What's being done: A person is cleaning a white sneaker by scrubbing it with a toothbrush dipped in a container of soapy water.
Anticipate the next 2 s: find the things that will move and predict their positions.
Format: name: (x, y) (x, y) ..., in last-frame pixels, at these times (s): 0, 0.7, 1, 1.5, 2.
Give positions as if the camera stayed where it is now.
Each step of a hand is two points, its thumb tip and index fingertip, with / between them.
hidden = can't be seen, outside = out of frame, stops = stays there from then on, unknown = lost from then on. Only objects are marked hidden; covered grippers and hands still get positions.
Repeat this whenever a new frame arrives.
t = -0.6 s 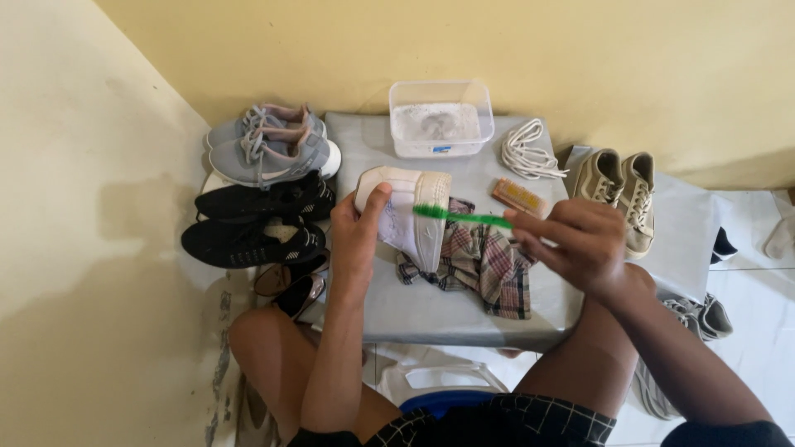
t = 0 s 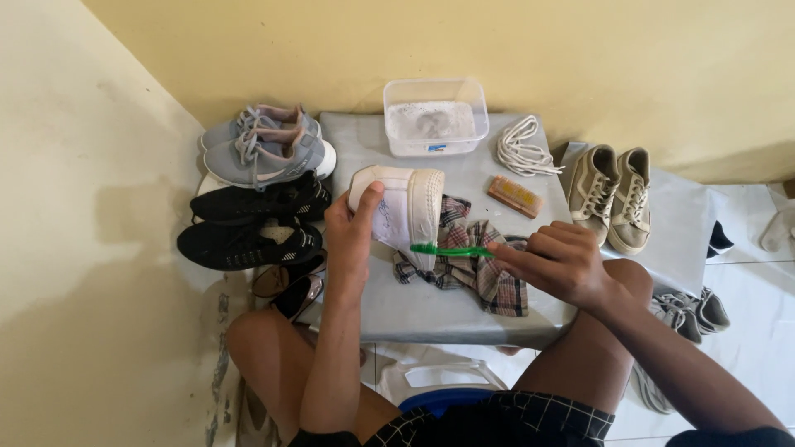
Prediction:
white sneaker: (401, 212) (409, 214) (417, 219) stops
green toothbrush: (462, 251) (469, 244) (492, 221) (491, 226) (480, 245)
left hand: (386, 179)/(381, 207) (397, 186)/(389, 211) (413, 194)/(403, 218) stops
right hand: (503, 258)/(491, 252) (518, 255)/(507, 245) (542, 240)/(533, 227) (540, 246)/(532, 232) (532, 258)/(519, 249)

